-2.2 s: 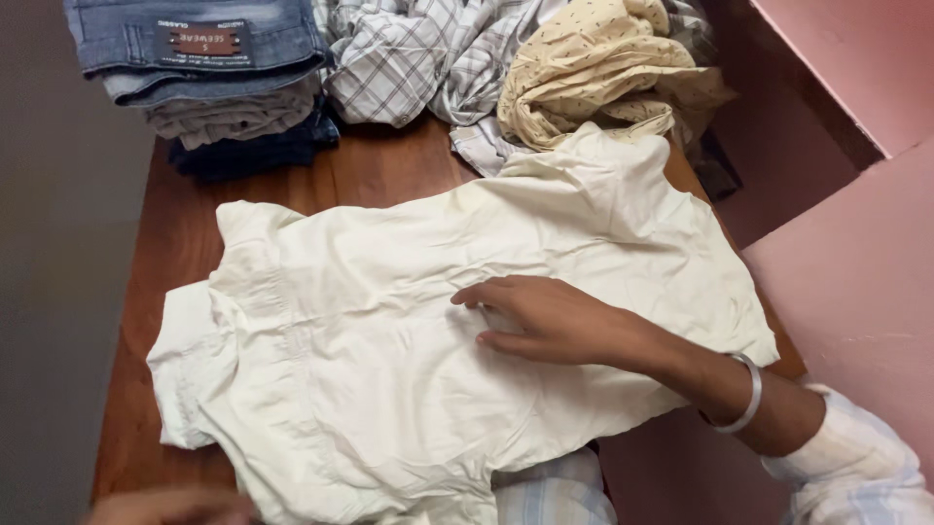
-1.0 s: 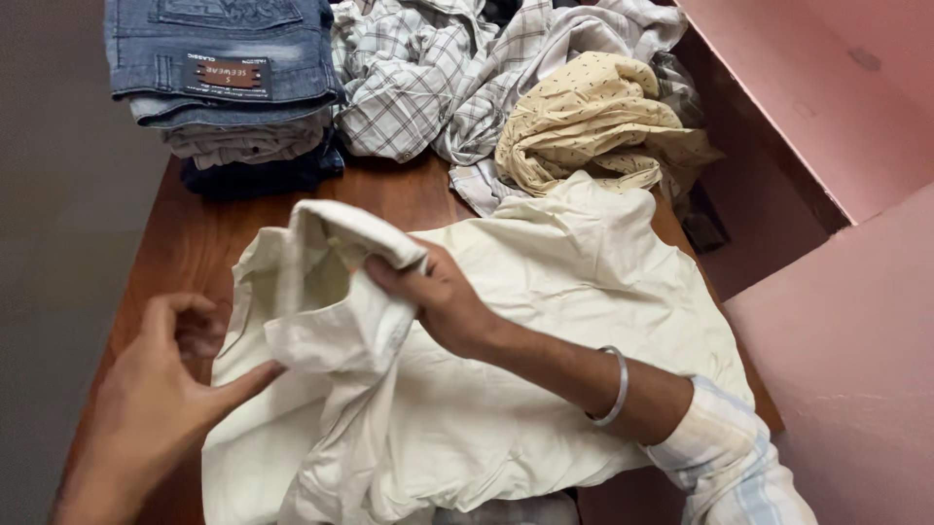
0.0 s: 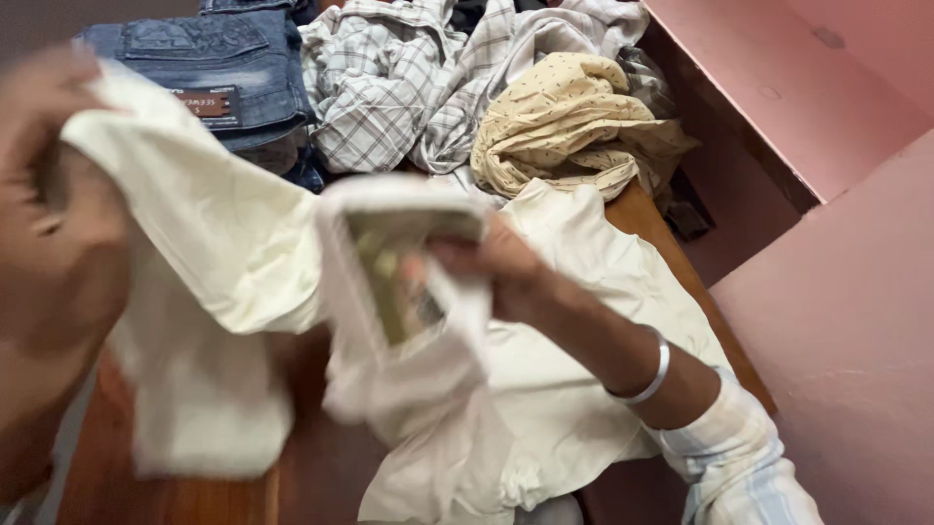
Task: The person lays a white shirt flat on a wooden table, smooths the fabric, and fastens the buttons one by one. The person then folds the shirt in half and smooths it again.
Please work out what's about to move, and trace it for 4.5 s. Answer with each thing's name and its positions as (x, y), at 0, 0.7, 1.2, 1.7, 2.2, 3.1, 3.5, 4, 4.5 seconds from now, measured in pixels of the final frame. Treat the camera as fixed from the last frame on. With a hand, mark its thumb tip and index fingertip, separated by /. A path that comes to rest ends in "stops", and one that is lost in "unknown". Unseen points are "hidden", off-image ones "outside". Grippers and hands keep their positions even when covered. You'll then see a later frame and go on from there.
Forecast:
white long-sleeved shirt: (452, 335) (453, 347) (458, 344) (443, 340) (421, 344) (405, 328) (413, 329) (411, 327) (395, 308)
left hand: (106, 144)/(117, 125) (290, 177)/(285, 171) (301, 89)/(287, 94) unknown
right hand: (441, 257)/(396, 213) (339, 488)/(276, 429) (339, 498)/(282, 447) (332, 461)/(306, 420) (595, 219)/(603, 212) (591, 278)/(610, 227) (605, 428)/(592, 400) (631, 336)/(646, 310) (578, 270)/(594, 221)

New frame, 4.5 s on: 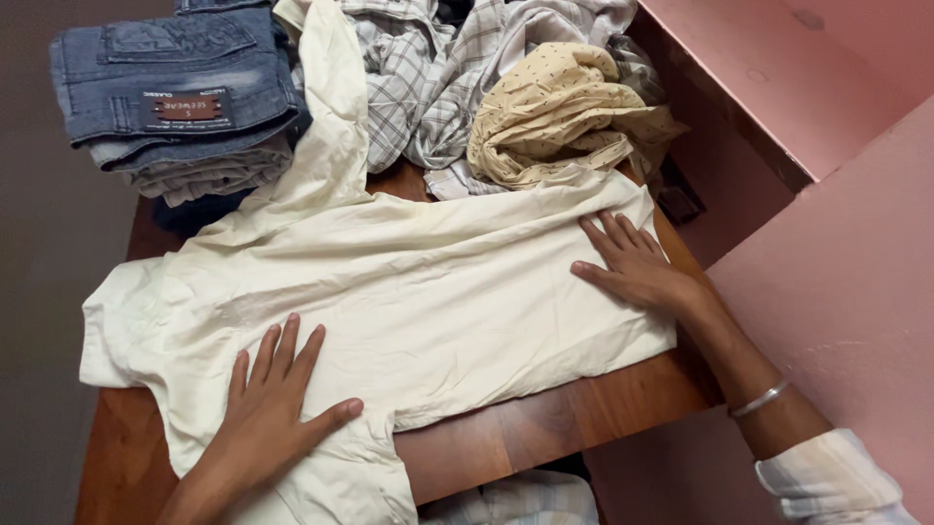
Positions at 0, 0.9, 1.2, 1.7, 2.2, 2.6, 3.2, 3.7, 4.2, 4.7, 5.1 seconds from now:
white long-sleeved shirt: (394, 314) (394, 327) (398, 325) (394, 313) (394, 304) (389, 306) (384, 318) (391, 335) (375, 328) (386, 318) (393, 316)
left hand: (354, 406)/(318, 326) (411, 463)/(400, 446) (413, 378)/(394, 368) (431, 332)/(405, 270) (424, 329)/(402, 273) (420, 327)/(398, 272) (403, 297)/(384, 273) (358, 237)/(368, 255) (356, 225)/(371, 243) (415, 268)/(390, 247) (428, 289)/(393, 238)
right hand: (577, 270)/(590, 220) (611, 418)/(610, 398) (607, 334)/(612, 317) (586, 263)/(607, 216) (444, 405)/(447, 320) (534, 355)/(560, 285) (532, 318)/(542, 273) (346, 479)/(287, 413) (381, 344)/(374, 267) (440, 313)/(438, 243) (560, 294)/(572, 239)

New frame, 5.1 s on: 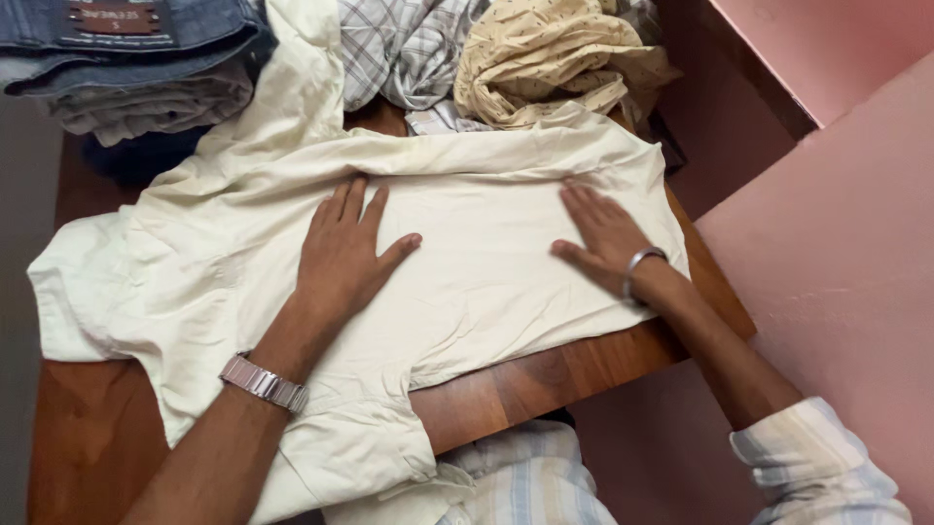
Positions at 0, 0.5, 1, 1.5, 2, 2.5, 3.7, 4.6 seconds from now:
left hand: (417, 241)/(378, 186) (417, 239)/(380, 190) (430, 238)/(406, 198) (440, 253)/(412, 199) (433, 237)/(407, 202) (442, 254)/(403, 195) (385, 230)/(366, 192) (402, 235)/(338, 174)
right hand: (553, 246)/(565, 190) (589, 231)/(628, 182) (438, 412)/(454, 305) (592, 315)/(637, 261) (482, 312)/(512, 237) (522, 263)/(552, 206) (413, 299)/(419, 220) (532, 240)/(564, 191)

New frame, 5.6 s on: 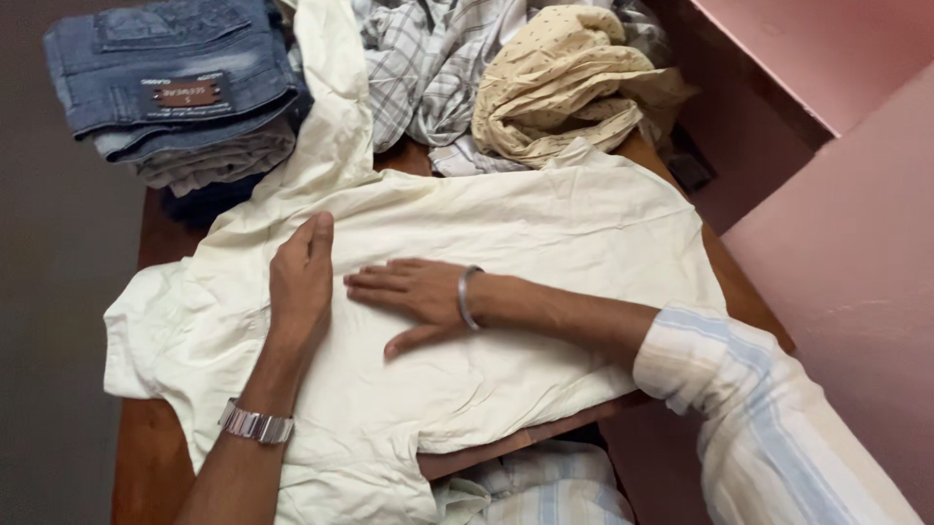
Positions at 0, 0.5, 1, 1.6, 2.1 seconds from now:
left hand: (325, 212)/(325, 217) (326, 226)/(311, 211) (355, 227)/(332, 207) (350, 223)/(338, 213) (334, 218)/(335, 209)
right hand: (389, 356)/(351, 283) (411, 270)/(403, 212) (395, 324)/(373, 252) (417, 268)/(408, 200) (397, 341)/(368, 267)

